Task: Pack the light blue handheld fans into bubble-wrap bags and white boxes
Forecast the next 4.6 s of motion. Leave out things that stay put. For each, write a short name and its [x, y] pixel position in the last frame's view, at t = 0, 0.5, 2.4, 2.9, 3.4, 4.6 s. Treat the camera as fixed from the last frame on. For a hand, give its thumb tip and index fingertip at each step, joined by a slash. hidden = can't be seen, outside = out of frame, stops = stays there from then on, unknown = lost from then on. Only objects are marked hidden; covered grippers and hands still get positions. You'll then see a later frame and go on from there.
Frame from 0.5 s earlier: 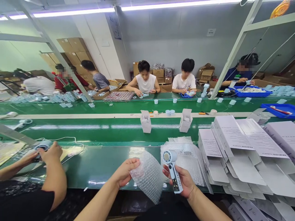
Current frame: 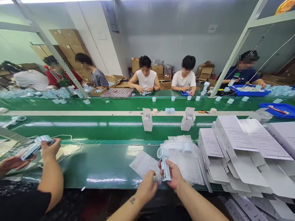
light blue handheld fan: [164, 162] [162, 187] hidden hidden [110, 155] [139, 160]
clear bubble-wrap bag: [144, 166] [150, 164] [165, 166] [136, 157] [103, 147] [138, 159]
white product box: [212, 149] [212, 149] [212, 149] [210, 140] [148, 157] [141, 159]
left hand: [155, 180]/[156, 175] [154, 178]/[153, 182] unknown
right hand: [164, 159]/[161, 161] [166, 190]/[158, 178] [179, 174]/[169, 163] [225, 142]/[227, 150] [152, 147]/[150, 146] [142, 172]/[138, 155]

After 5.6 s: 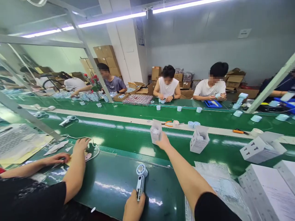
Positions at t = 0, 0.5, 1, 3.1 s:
white product box: [162, 145] [161, 131] stops
light blue handheld fan: [141, 180] outside outside outside
clear bubble-wrap bag: hidden [216, 208] outside outside
left hand: [141, 194]/[141, 199] outside outside outside

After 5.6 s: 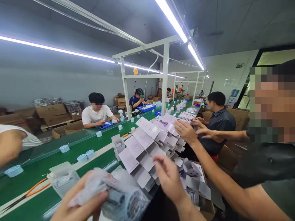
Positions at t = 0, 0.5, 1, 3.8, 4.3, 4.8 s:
white product box: [167, 125] [148, 121] outside hidden hidden hidden
clear bubble-wrap bag: hidden hidden hidden [129, 211] outside outside
right hand: [156, 164]/[151, 155] [151, 118]/[147, 119] outside [139, 215]/[137, 219] outside outside

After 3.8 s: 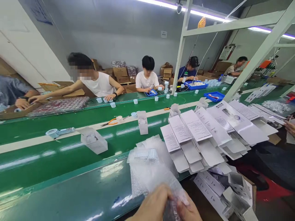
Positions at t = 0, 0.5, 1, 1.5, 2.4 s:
clear bubble-wrap bag: [166, 187] [112, 200] outside [111, 216] [115, 218]
left hand: outside/[175, 208] [105, 218]/[114, 208] outside/[88, 220] [89, 220]/[92, 219] outside
right hand: [177, 202]/[171, 197] [126, 209]/[122, 193] outside [119, 192]/[118, 201] [132, 208]/[122, 210]

